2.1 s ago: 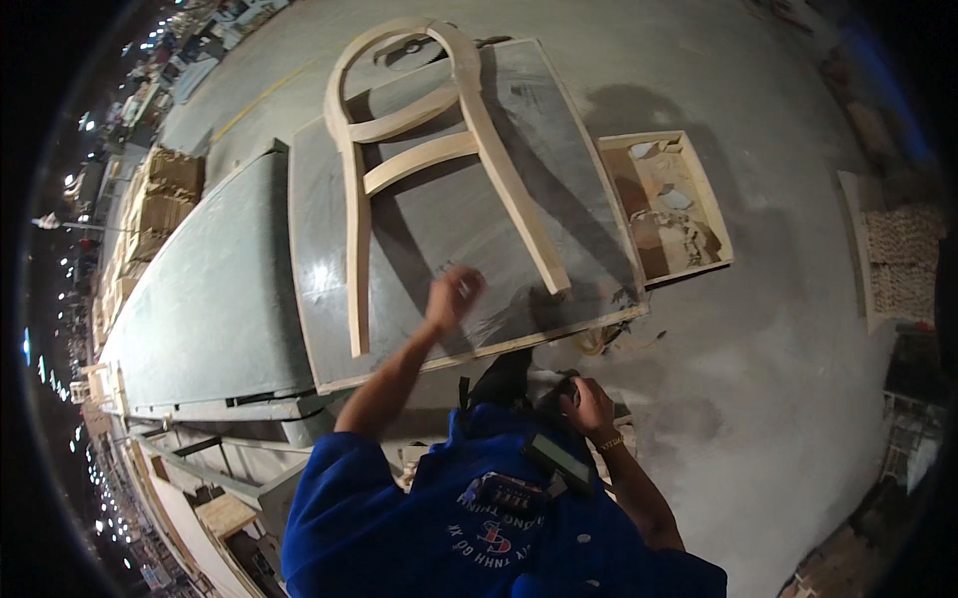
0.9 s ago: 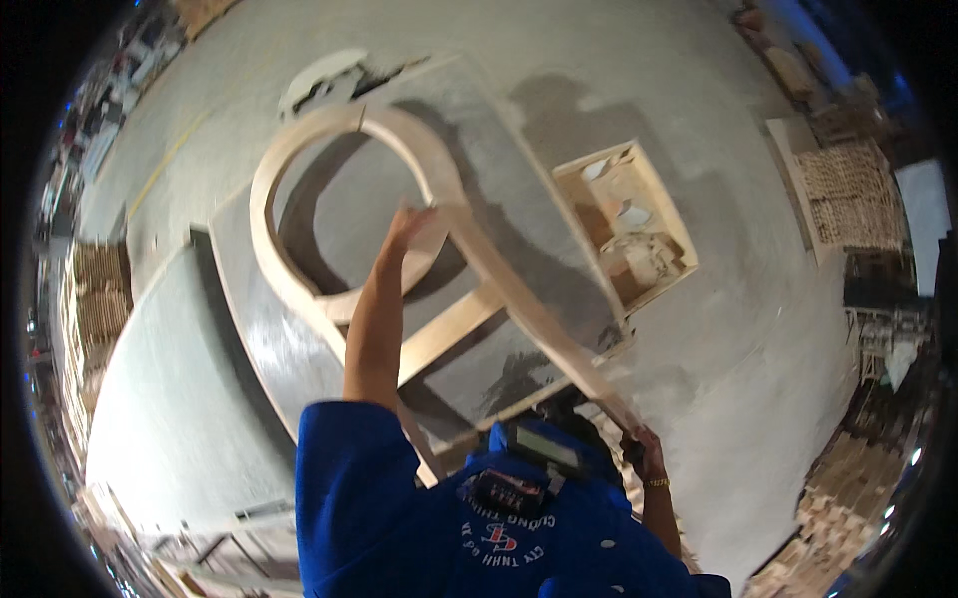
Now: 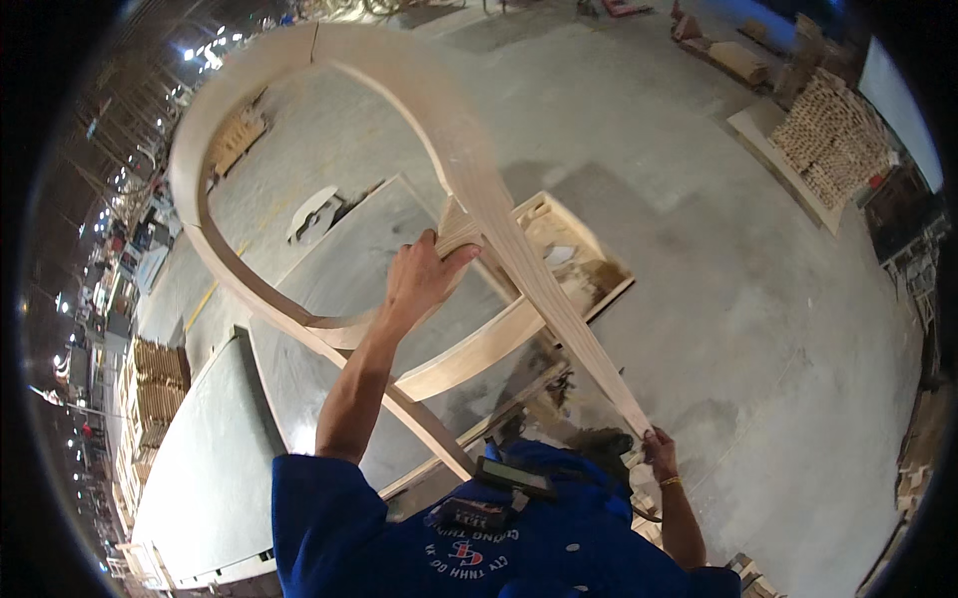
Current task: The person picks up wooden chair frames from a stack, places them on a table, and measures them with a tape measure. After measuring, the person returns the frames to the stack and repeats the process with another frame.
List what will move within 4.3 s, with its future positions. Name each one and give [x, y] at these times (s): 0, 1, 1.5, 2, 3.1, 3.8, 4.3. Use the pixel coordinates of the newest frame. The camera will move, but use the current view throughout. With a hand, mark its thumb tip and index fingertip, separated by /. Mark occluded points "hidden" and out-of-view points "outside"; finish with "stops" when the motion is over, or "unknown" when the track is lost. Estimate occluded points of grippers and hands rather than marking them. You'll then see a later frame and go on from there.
wooden chair back frame: [398, 303] [871, 287] [940, 344] hidden hidden hidden hidden
tape measure with yellow blade: [650, 446] [771, 446] [816, 472] hidden hidden hidden hidden
left hand: [482, 249]/[440, 255] [893, 217]/[898, 222] unknown
right hand: [647, 430]/[642, 426] [789, 444]/[778, 441] [832, 467]/[827, 466] unknown

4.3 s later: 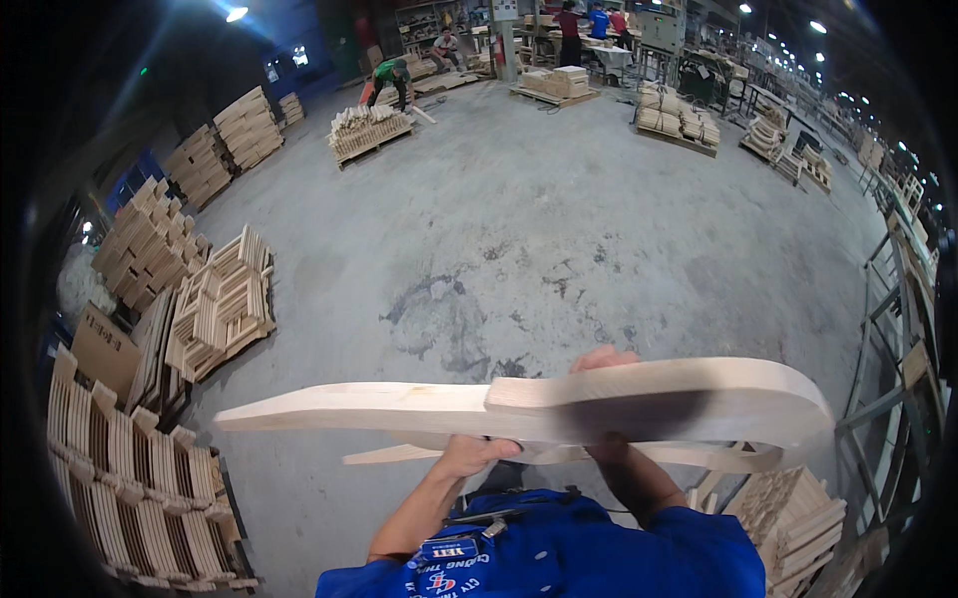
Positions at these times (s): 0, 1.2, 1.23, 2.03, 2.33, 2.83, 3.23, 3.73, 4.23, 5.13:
wooden chair back frame: [516, 423] [689, 161] [690, 158] [739, 119] [751, 115] [769, 121] [779, 117] [793, 138] [795, 134] [804, 138]
left hand: [516, 447]/[513, 401] [679, 121]/[692, 125] [682, 119]/[695, 123] [712, 112]/[714, 115] [708, 118]/[707, 119] [756, 118]/[760, 128] [764, 116]/[766, 121] [780, 118]/[779, 121] [773, 105]/[773, 106] [808, 126]/[811, 130]
right hand: [593, 438]/[600, 373] [698, 94]/[709, 99] [704, 94]/[712, 98] [743, 90]/[757, 82] [747, 85]/[760, 81] [773, 95]/[787, 89] [785, 96]/[797, 92] [795, 115]/[798, 121] [807, 134]/[806, 136] [810, 149]/[809, 152]

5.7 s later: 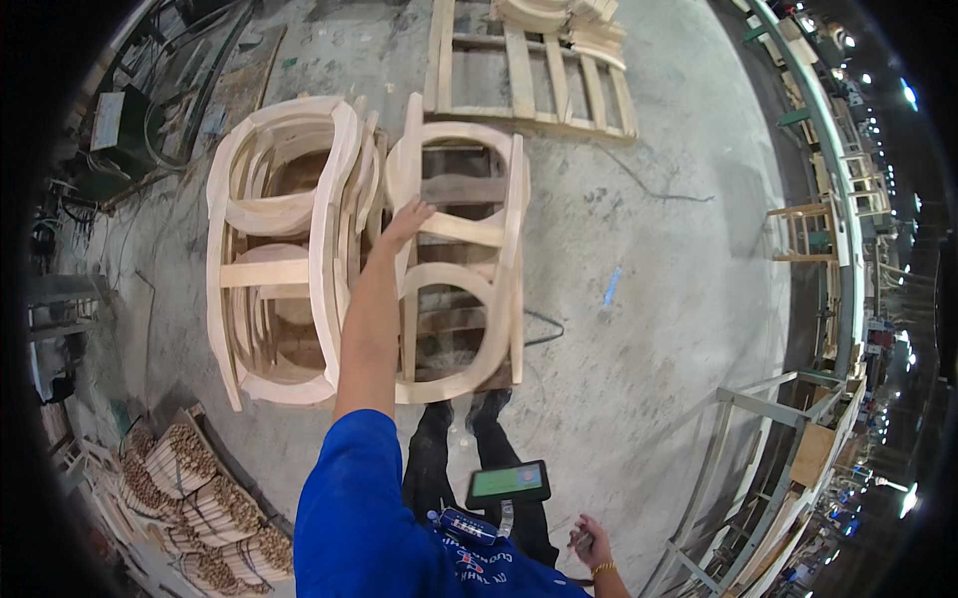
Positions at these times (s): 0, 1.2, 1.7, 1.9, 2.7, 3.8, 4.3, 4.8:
wooden chair back frame: [272, 217] [272, 217] [271, 229] [294, 208] [293, 332] [443, 554] outside outside
tape measure with yellow blade: [579, 538] [558, 344] hidden hidden hidden [422, 479] hidden hidden
left hand: [433, 207]/[416, 197] [421, 345]/[402, 333] [283, 268]/[273, 292] [294, 247]/[285, 280] [297, 372]/[299, 377] [476, 571]/[487, 559] outside outside
right hand: [591, 518]/[583, 510] [546, 333]/[552, 319] [579, 512]/[584, 512] [550, 504]/[553, 507] [564, 482]/[561, 478] [391, 454]/[385, 472] outside/[428, 582] outside

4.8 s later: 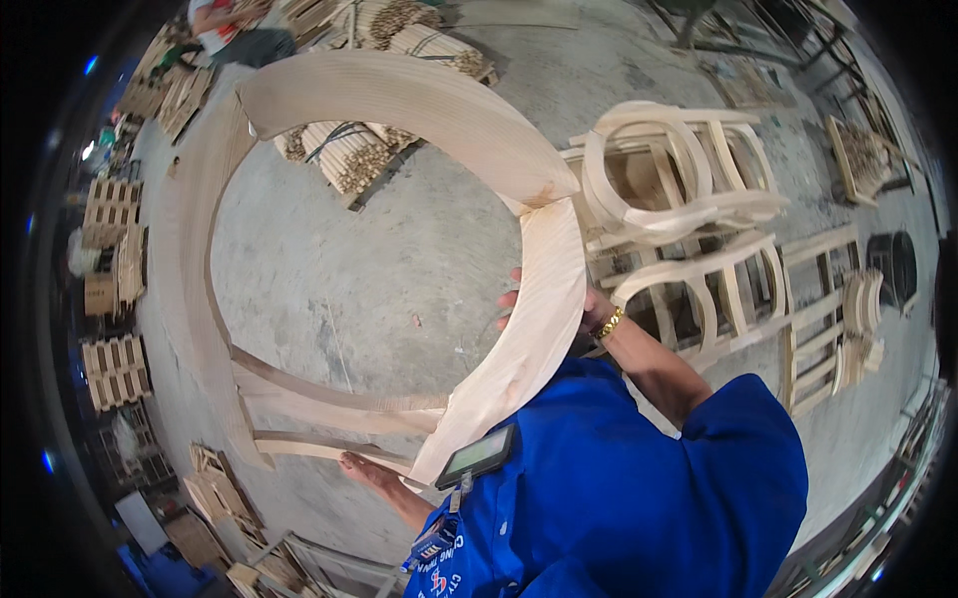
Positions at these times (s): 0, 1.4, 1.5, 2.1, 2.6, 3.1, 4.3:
wooden chair back frame: [337, 411] [228, 396] [233, 395] [206, 405] [178, 430] [167, 435] [131, 413]
tape measure with yellow blade: hidden [252, 268] [250, 272] [210, 314] [185, 350] [181, 434] hidden
left hand: [340, 455]/[339, 439] [241, 449]/[244, 445] [240, 446]/[243, 440] [207, 445]/[212, 443] [186, 451]/[192, 456] [172, 449]/[179, 455] [126, 441]/[127, 441]
right hand: [595, 305]/[509, 274] [238, 264]/[244, 269] [234, 269]/[242, 273] [202, 314]/[208, 316] [183, 354]/[186, 353] [177, 435]/[179, 437] [138, 385]/[140, 389]

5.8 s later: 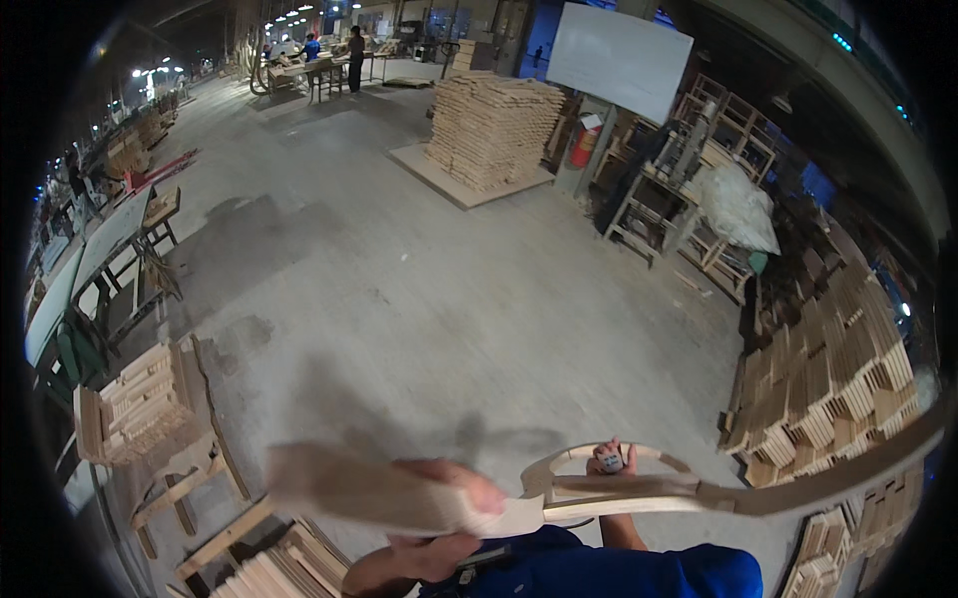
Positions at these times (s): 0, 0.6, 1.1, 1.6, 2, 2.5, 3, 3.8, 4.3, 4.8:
wooden chair back frame: [621, 486] [386, 272] [271, 205] [195, 192] [159, 200] [123, 230] [118, 221] [118, 224] [121, 221] [119, 216]
tape measure with yellow blade: [609, 460] [389, 272] [255, 195] [180, 182] [157, 200] [134, 220] [117, 237] [131, 240] [130, 234] [127, 226]
left hand: [475, 535]/[457, 483] [237, 202]/[227, 188] [178, 151]/[169, 150] [131, 164]/[122, 164] [91, 199]/[83, 209] [67, 216]/[65, 219] [62, 221]/[60, 225] [89, 278]/[93, 283] [98, 266]/[98, 271] [93, 251]/[95, 259]
right hand: [636, 444]/[620, 445] [403, 260]/[388, 258] [262, 184]/[250, 183] [185, 171]/[179, 172] [146, 201]/[143, 206] [120, 226]/[118, 232] [115, 233]/[114, 236] [134, 224]/[139, 230] [130, 226]/[136, 225] [128, 217]/[130, 220]

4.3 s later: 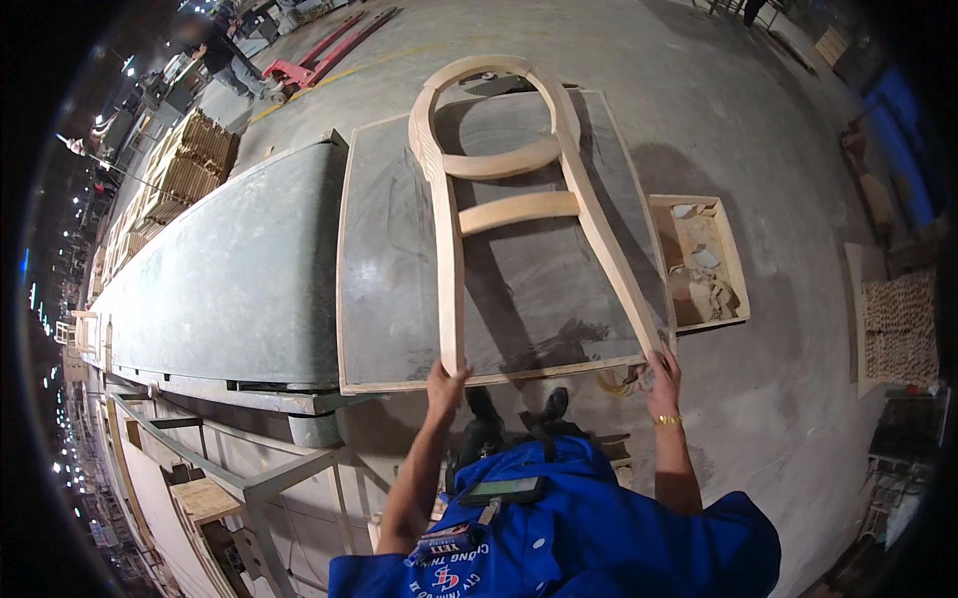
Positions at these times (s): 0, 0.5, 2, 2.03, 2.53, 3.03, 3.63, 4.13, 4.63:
wooden chair back frame: [501, 164] [477, 130] stops
tape measure with yellow blade: [647, 377] [622, 315] [593, 324] [601, 318] [610, 305] [604, 307] [606, 307] [607, 306] [460, 368]
left hand: [469, 368]/[460, 361] [425, 291]/[429, 300] [595, 319]/[593, 316] [596, 315]/[592, 312] [594, 297]/[589, 295] [587, 297]/[582, 296] [593, 298]/[586, 296] [594, 297]/[588, 295] [444, 355]/[443, 354]
right hand: [652, 350]/[656, 337] [627, 283]/[622, 284] [639, 393]/[636, 393] [638, 390]/[636, 390] [624, 360]/[629, 355] [615, 351]/[621, 347] [612, 352]/[618, 347] [606, 361]/[612, 358] [500, 415]/[502, 413]

